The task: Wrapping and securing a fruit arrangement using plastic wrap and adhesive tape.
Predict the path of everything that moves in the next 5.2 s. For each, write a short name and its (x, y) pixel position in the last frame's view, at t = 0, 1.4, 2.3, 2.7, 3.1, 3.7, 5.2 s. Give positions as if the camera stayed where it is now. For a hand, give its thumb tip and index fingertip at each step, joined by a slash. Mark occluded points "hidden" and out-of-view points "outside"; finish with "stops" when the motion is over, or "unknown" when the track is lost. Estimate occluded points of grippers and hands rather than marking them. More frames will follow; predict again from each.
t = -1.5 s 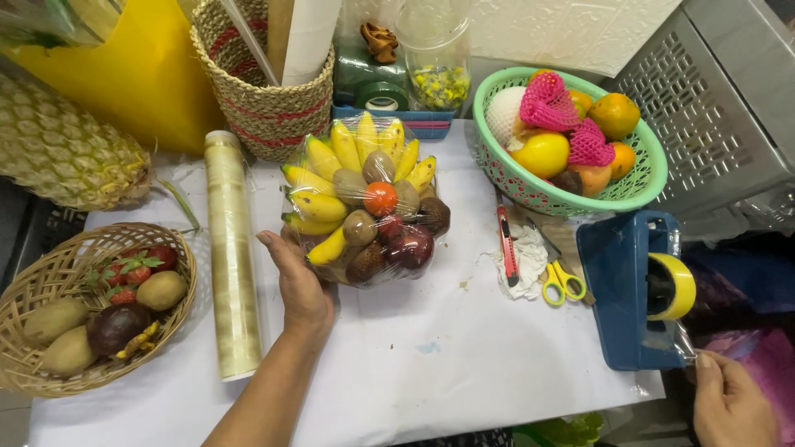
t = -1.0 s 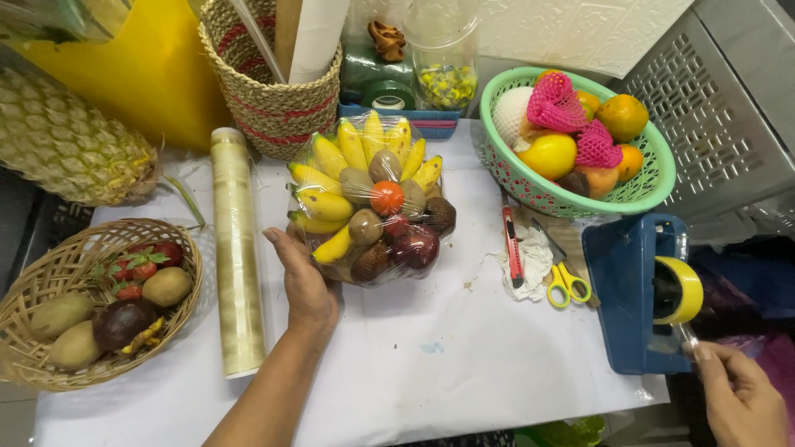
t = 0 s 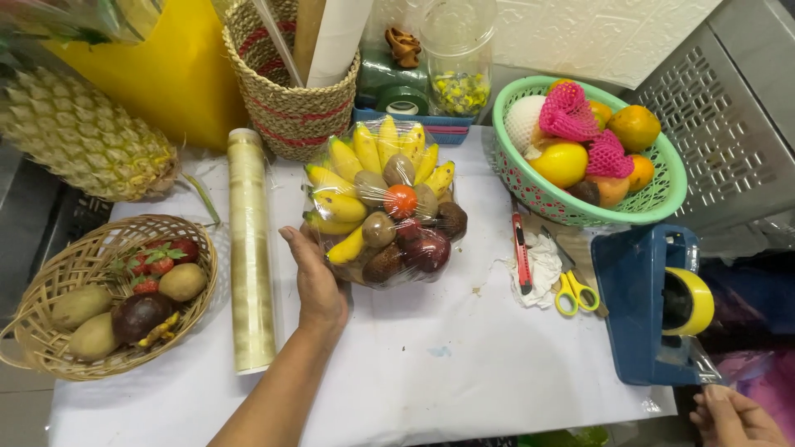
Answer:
strip of clear adhesive tape: (709, 376) (703, 376) (566, 306) (492, 268) (483, 249) (464, 235) (460, 235)
left hand: (280, 232)/(326, 199) (282, 229)/(328, 199) (292, 225)/(325, 192) (290, 225)/(329, 193) (294, 225)/(330, 193) (296, 225)/(332, 192) (301, 223)/(338, 189)
right hand: (708, 389)/(706, 389) (695, 383)/(689, 384) unknown

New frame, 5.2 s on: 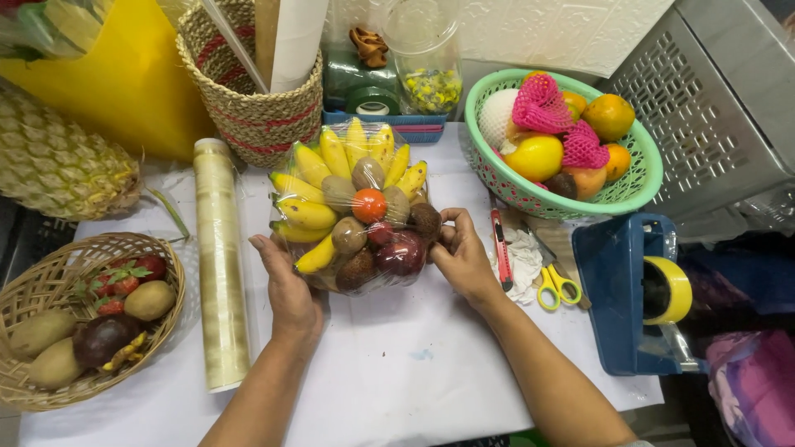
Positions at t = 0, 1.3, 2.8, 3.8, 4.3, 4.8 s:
right hand: (429, 249)/(433, 221) (431, 254)/(418, 249) (425, 277)/(417, 273) (698, 331)/(700, 332) (696, 352)/(690, 351) (702, 350)/(701, 354)

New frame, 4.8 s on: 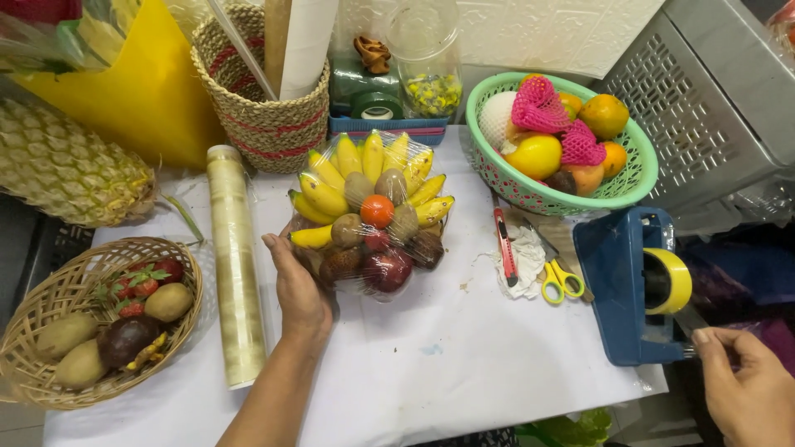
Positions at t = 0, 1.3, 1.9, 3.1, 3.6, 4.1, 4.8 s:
strip of clear adhesive tape: (693, 328) (692, 348) (697, 346) (695, 352) (694, 353) (691, 355) (478, 242)
left hand: (262, 237)/(302, 208) (261, 235)/(302, 206) (262, 235)/(303, 205) (264, 235)/(304, 205) (264, 235)/(303, 204) (264, 235)/(302, 206) (273, 223)/(309, 196)
right hand: (702, 334)/(702, 338) (693, 359)/(692, 367) (700, 362)/(702, 362) (697, 364)/(693, 364) (689, 363)/(692, 366) (693, 366)/(696, 367) (489, 246)/(479, 230)

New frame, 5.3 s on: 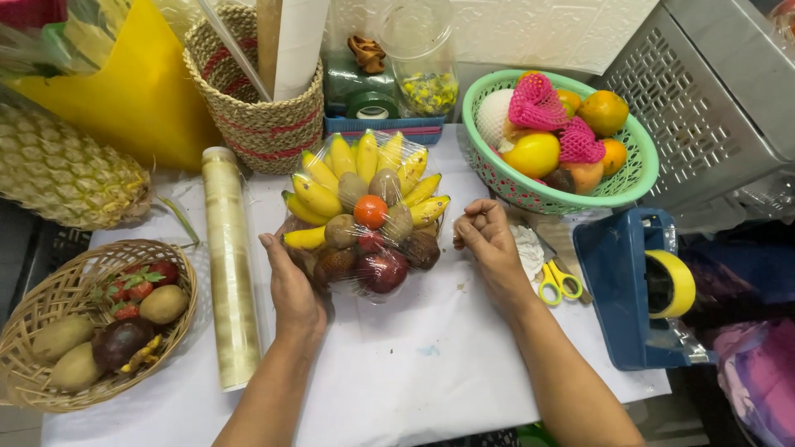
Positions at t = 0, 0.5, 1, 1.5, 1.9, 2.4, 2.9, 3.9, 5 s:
strip of clear adhesive tape: (461, 219) (443, 225) (441, 226) (439, 226) (439, 228) (439, 232) hidden hidden hidden
left hand: (266, 224)/(301, 197) (267, 223)/(302, 197) (270, 224)/(306, 195) (270, 226)/(304, 198) (268, 225)/(302, 198) (268, 222)/(302, 194) (267, 224)/(306, 194) (254, 226)/(315, 212) (252, 242)/(298, 210)
right hand: (461, 222)/(469, 209) (442, 228)/(447, 222) (439, 229)/(441, 223) (439, 230)/(440, 225) (438, 232)/(439, 227) (440, 239)/(435, 234) (437, 264)/(431, 237) (436, 264)/(425, 244) (700, 354)/(706, 352)

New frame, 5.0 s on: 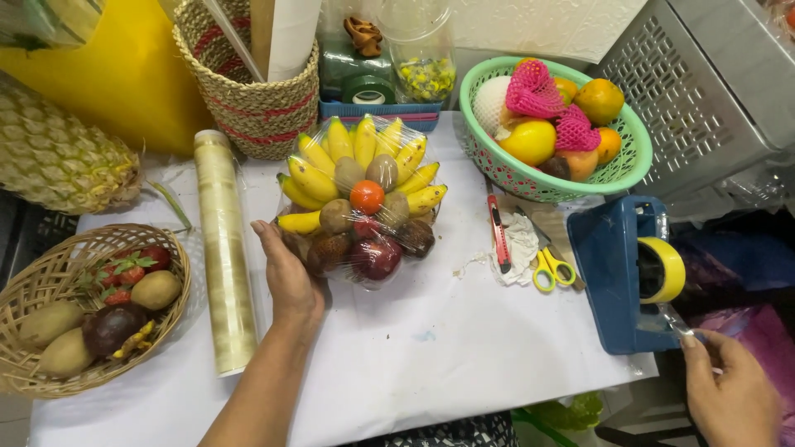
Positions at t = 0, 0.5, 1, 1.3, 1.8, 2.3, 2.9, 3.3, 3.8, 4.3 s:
strip of clear adhesive tape: (679, 328) (674, 319) (692, 327) (693, 341) (689, 338) (686, 339) (684, 343) (684, 345) (686, 347) (689, 350)
right hand: (692, 338)/(697, 336) (684, 323)/(687, 331) (702, 330)/(708, 335) (693, 348)/(699, 354) (689, 341)/(695, 348) (684, 346)/(681, 353) (681, 351)/(678, 354) (679, 351)/(682, 352) (677, 349)/(688, 352) (694, 354)/(705, 361)

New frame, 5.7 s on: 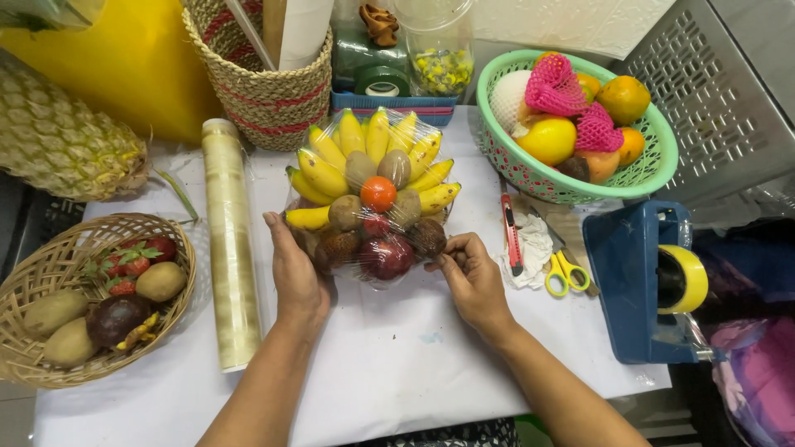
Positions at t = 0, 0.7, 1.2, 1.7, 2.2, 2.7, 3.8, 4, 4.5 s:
left hand: (273, 202)/(305, 180) (274, 201)/(304, 179) (271, 203)/(306, 179) (271, 201)/(307, 179) (275, 201)/(310, 181) (268, 215)/(294, 188) (262, 222)/(283, 191) (266, 219)/(306, 192) (270, 217)/(312, 189)
right hand: (442, 258)/(442, 251) (441, 254)/(452, 231) (438, 249)/(449, 233) (452, 253)/(448, 249) (422, 271)/(417, 263) (429, 268)/(420, 259) (446, 256)/(439, 235) (452, 254)/(448, 231) (453, 253)/(451, 218)

